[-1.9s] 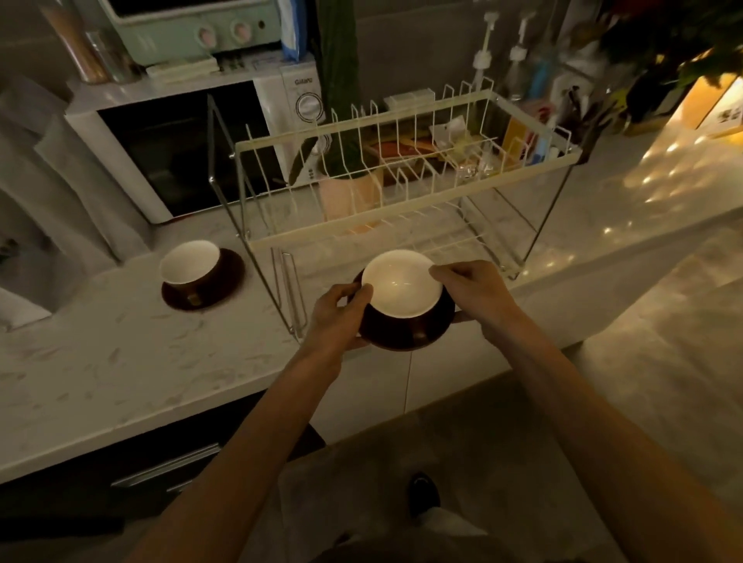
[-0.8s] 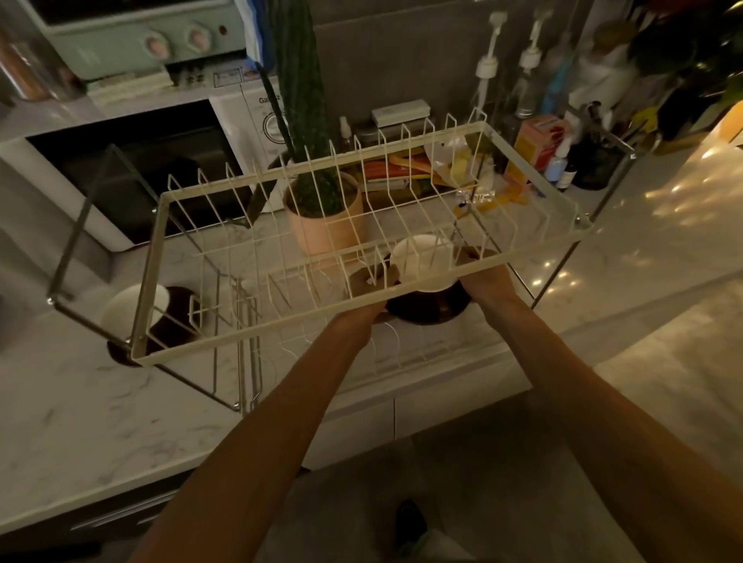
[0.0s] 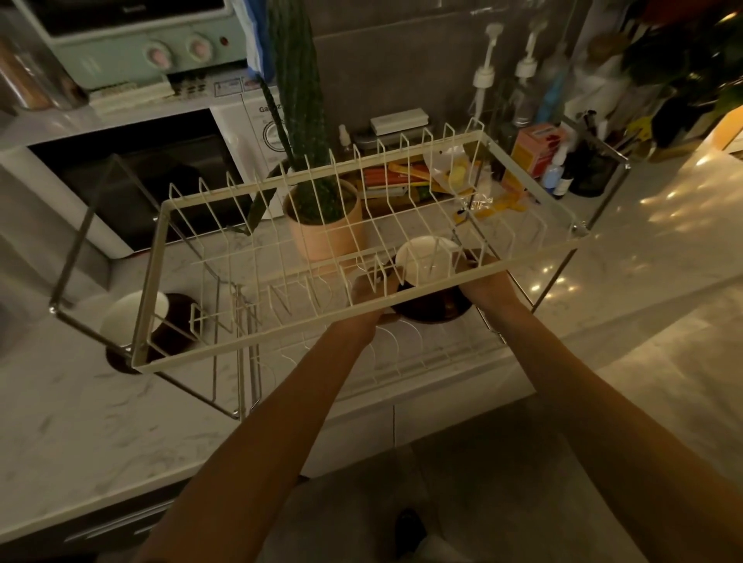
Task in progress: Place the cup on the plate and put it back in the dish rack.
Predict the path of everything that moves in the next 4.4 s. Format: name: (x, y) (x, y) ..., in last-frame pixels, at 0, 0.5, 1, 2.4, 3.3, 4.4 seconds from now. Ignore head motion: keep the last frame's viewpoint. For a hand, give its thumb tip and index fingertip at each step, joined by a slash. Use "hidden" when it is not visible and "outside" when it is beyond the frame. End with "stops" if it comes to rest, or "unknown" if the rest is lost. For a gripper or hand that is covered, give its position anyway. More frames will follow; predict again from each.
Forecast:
brown cup with saucer: (147, 331) (147, 331) (147, 331) (147, 331) (147, 330) (82, 435)
left hand: (399, 276)/(398, 276) (382, 292)/(381, 297) (290, 414)/(298, 372) (26, 355)/(7, 333) (102, 322)/(110, 311) (20, 440)/(27, 411)
right hand: (449, 254)/(446, 265) (426, 270)/(439, 256) (301, 369)/(300, 337) (95, 331)/(117, 288) (162, 302)/(169, 289) (103, 398)/(112, 372)

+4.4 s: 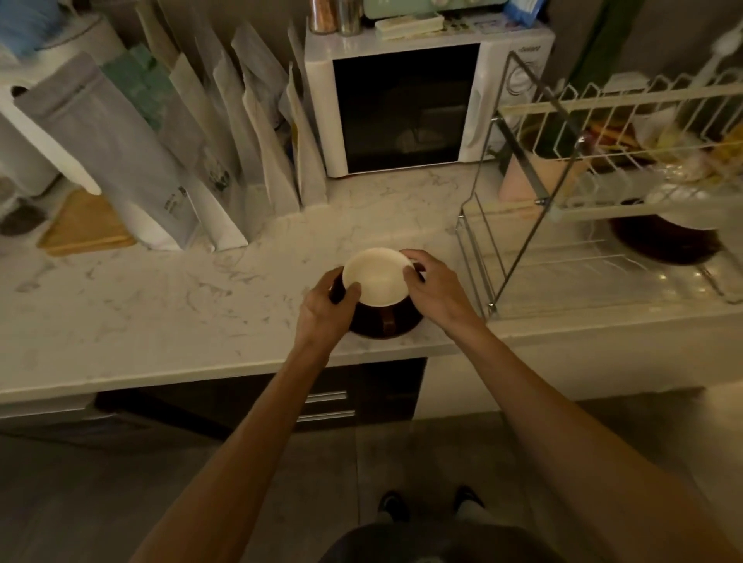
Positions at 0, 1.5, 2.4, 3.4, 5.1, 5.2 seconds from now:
brown cup with saucer: (673, 225) (673, 225) (673, 225) (673, 225) hidden (655, 233)
brown cup with saucer: (380, 293) (617, 320) (566, 243) (556, 238) (566, 235) (566, 235)
left hand: (358, 280)/(346, 264) (604, 308)/(570, 284) (548, 230)/(531, 219) (554, 219)/(522, 216) unknown
right hand: (408, 265)/(402, 249) (652, 290)/(631, 265) (590, 218)/(579, 210) (583, 217)/(573, 220) unknown

